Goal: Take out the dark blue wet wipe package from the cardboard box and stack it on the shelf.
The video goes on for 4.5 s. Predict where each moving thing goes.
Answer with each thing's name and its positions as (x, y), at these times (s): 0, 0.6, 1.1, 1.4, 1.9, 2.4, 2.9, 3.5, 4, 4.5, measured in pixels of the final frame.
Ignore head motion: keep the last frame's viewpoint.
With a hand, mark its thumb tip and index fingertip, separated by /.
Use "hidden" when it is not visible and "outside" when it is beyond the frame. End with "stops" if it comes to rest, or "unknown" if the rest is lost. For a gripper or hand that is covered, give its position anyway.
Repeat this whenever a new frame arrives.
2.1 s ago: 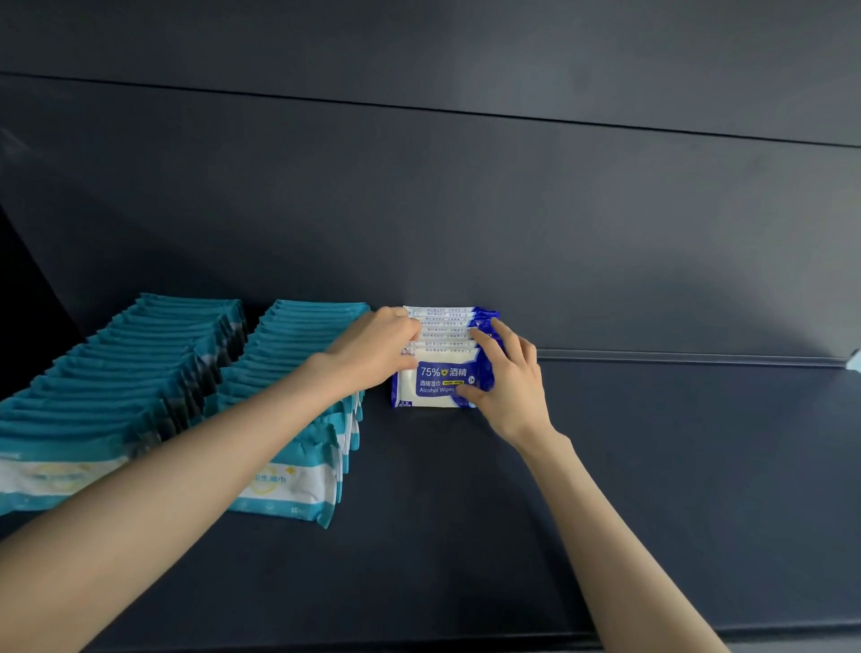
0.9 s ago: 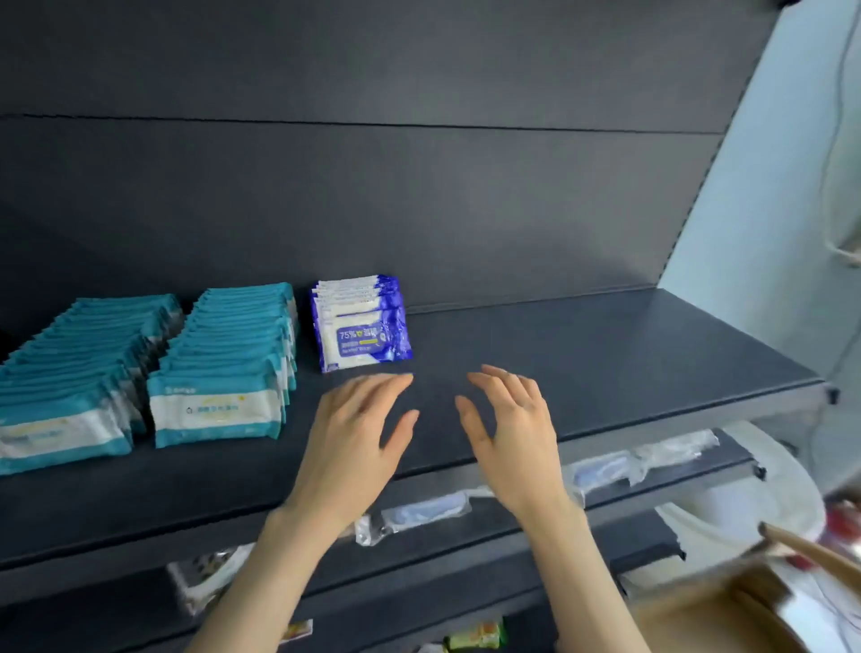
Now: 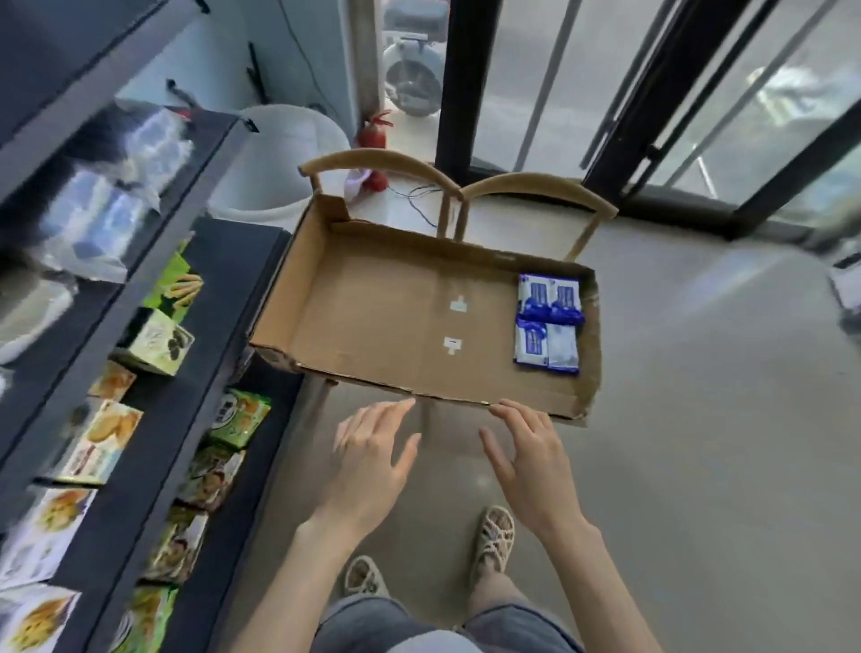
dark blue wet wipe pack: (531, 343) (531, 343) (531, 343) (531, 343) (539, 346) (538, 344) (554, 333) (514, 336) (317, 448) outside
dark blue wet wipe pack: (562, 349) (562, 349) (562, 349) (562, 349) (569, 348) (566, 353) (580, 340) (540, 325) (363, 406) (53, 362)
left hand: (415, 434)/(411, 401) (623, 368)/(616, 344) (583, 318)/(576, 309) (557, 321)/(549, 316) (543, 338)/(527, 336) (539, 340)/(532, 339) (555, 323)/(554, 323) (518, 328)/(514, 325) (320, 452)/(306, 433) outside
right hand: (483, 431)/(488, 410) (665, 372)/(663, 361) (624, 311)/(621, 310) (594, 314)/(594, 314) (563, 340)/(583, 331) (563, 340)/(579, 336) (580, 325)/(576, 323) (538, 302)/(524, 307) (344, 417)/(343, 385) (59, 351)/outside

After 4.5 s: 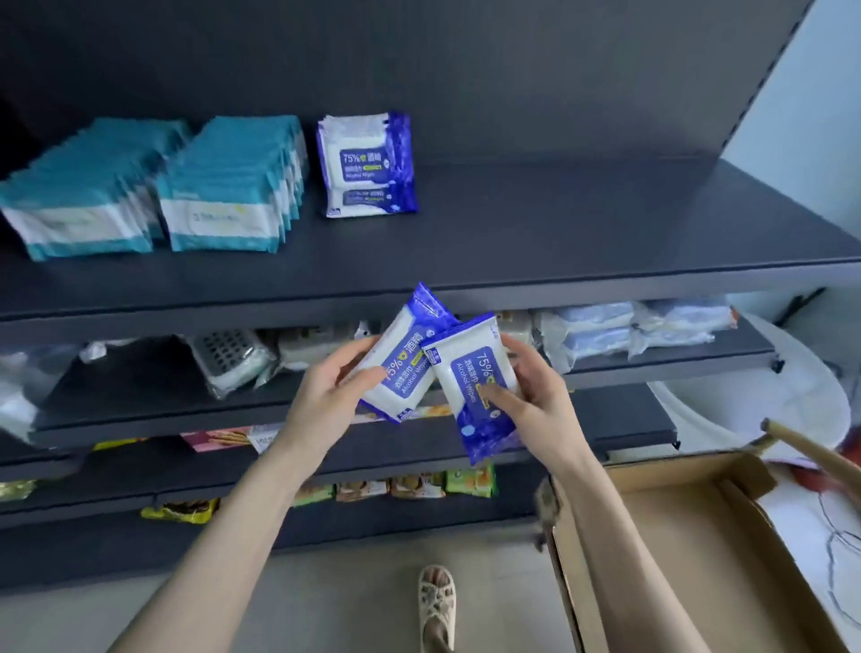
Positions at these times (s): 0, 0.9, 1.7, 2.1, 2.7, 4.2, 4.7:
dark blue wet wipe pack: (405, 354) (347, 148) (364, 189) (351, 165) hidden hidden hidden
dark blue wet wipe pack: (476, 384) (403, 166) (422, 177) (406, 178) (358, 170) (361, 163) (357, 162)
left hand: (384, 367)/(391, 339) (337, 130)/(340, 128) (357, 177)/(354, 165) (345, 162)/(345, 139) (336, 158)/(346, 122) (335, 150)/(334, 111) (326, 138)/(329, 100)
right hand: (489, 388)/(488, 343) (414, 157)/(406, 138) (430, 164)/(425, 146) (413, 164)/(404, 147) (361, 161)/(370, 135) (368, 169)/(381, 109) (363, 167)/(382, 111)

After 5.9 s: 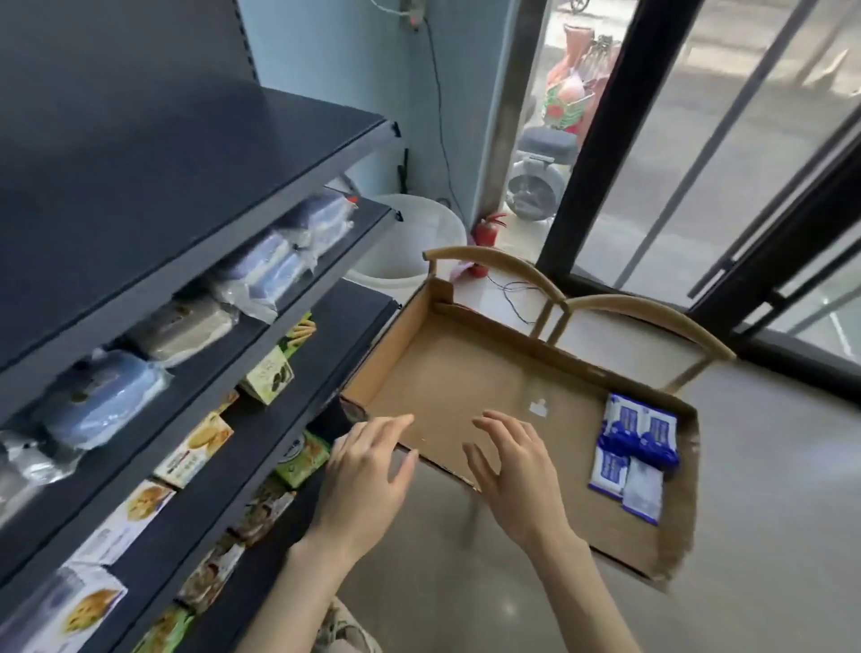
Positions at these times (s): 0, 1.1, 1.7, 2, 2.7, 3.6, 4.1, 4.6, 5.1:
dark blue wet wipe pack: (609, 471) (609, 471) (624, 486) (621, 486) (642, 473) (261, 508) outside outside hidden
dark blue wet wipe pack: (643, 490) (643, 490) (659, 498) (645, 498) (682, 468) (327, 475) outside outside outside
left hand: (414, 448)/(412, 416) (679, 466)/(672, 453) (626, 479)/(613, 474) (625, 483)/(620, 484) (651, 469)/(645, 467) (272, 557)/(246, 530) outside outside outside
right hand: (466, 446)/(471, 425) (729, 472)/(725, 467) (654, 496)/(678, 495) (646, 498)/(657, 500) (684, 446)/(661, 458) (342, 469)/(308, 433) (14, 288)/outside outside outside

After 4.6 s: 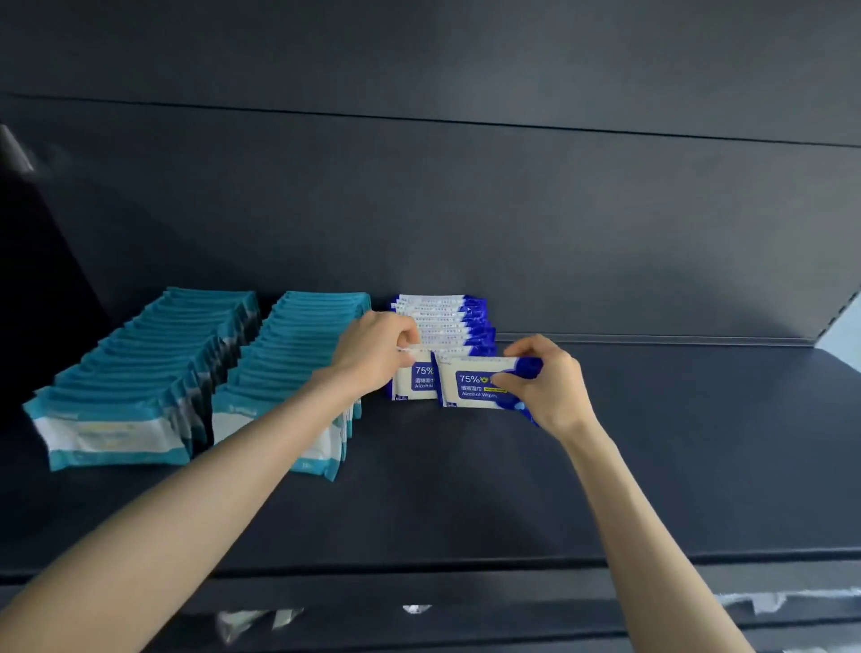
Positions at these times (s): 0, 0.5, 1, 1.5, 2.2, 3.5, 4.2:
dark blue wet wipe pack: (487, 382) (430, 379) (432, 379) (431, 380) (436, 391) stops
left hand: (412, 355)/(415, 339) (412, 370)/(414, 341) (419, 361)/(406, 338) (417, 363)/(413, 331) (599, 482)/(599, 437) unknown
right hand: (496, 375)/(508, 357) (442, 369)/(469, 348) (443, 380)/(464, 324) (441, 380)/(465, 326) (667, 522)/(685, 488) unknown

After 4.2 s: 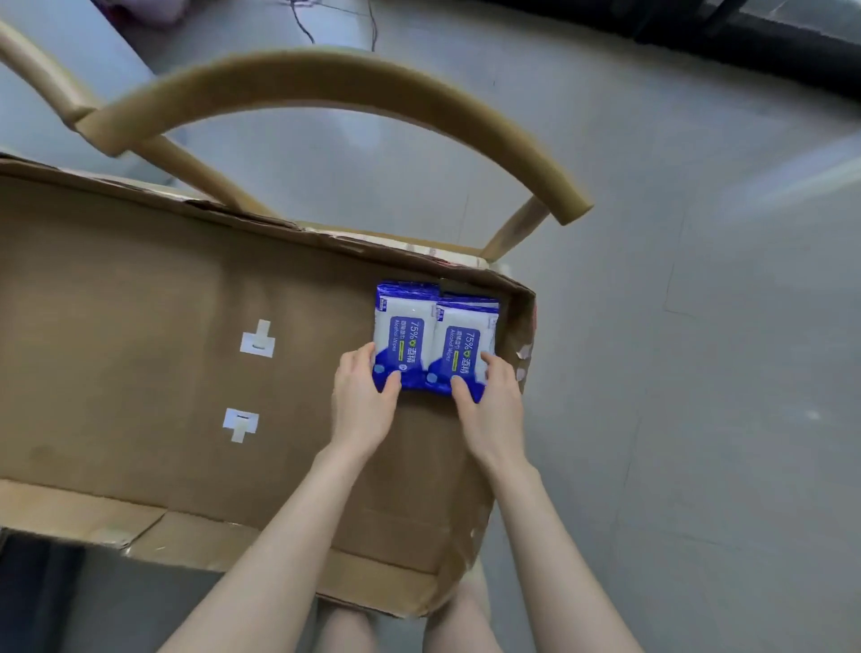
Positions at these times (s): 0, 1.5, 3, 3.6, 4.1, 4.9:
dark blue wet wipe pack: (405, 337) outside hidden hidden hidden hidden
dark blue wet wipe pack: (461, 349) (201, 621) hidden hidden hidden hidden
left hand: (397, 368)/(375, 341) outside/(64, 643) unknown
right hand: (453, 372)/(481, 347) (226, 589)/(230, 543) unknown

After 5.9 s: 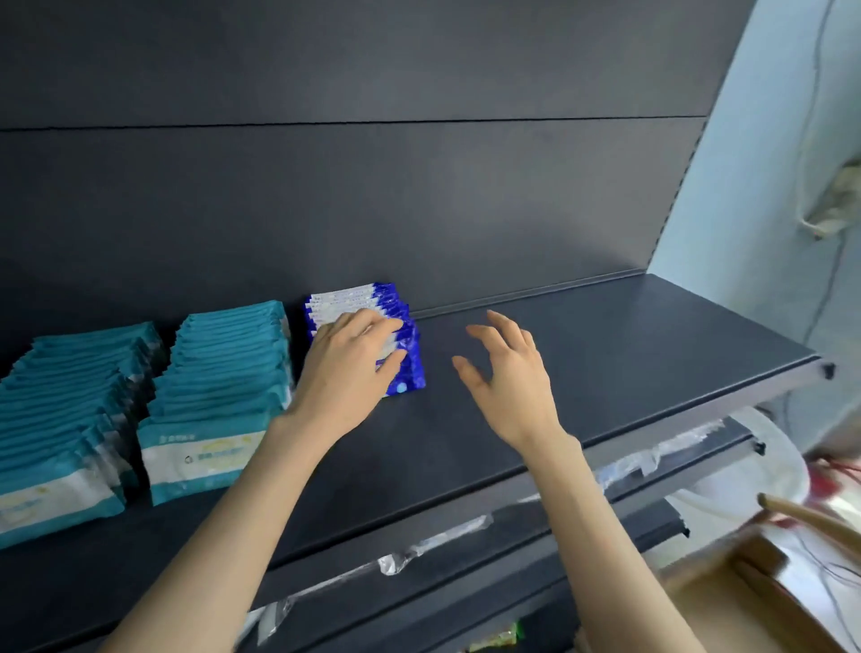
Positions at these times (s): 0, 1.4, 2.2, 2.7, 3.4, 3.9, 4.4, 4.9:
dark blue wet wipe pack: hidden outside outside outside outside outside outside (430, 538)
dark blue wet wipe pack: hidden outside outside outside outside outside outside (517, 488)
left hand: (395, 349)/(393, 324) outside outside outside outside outside outside (389, 508)/(390, 502)
right hand: (458, 355)/(468, 326) outside outside outside outside outside outside (531, 485)/(548, 467)

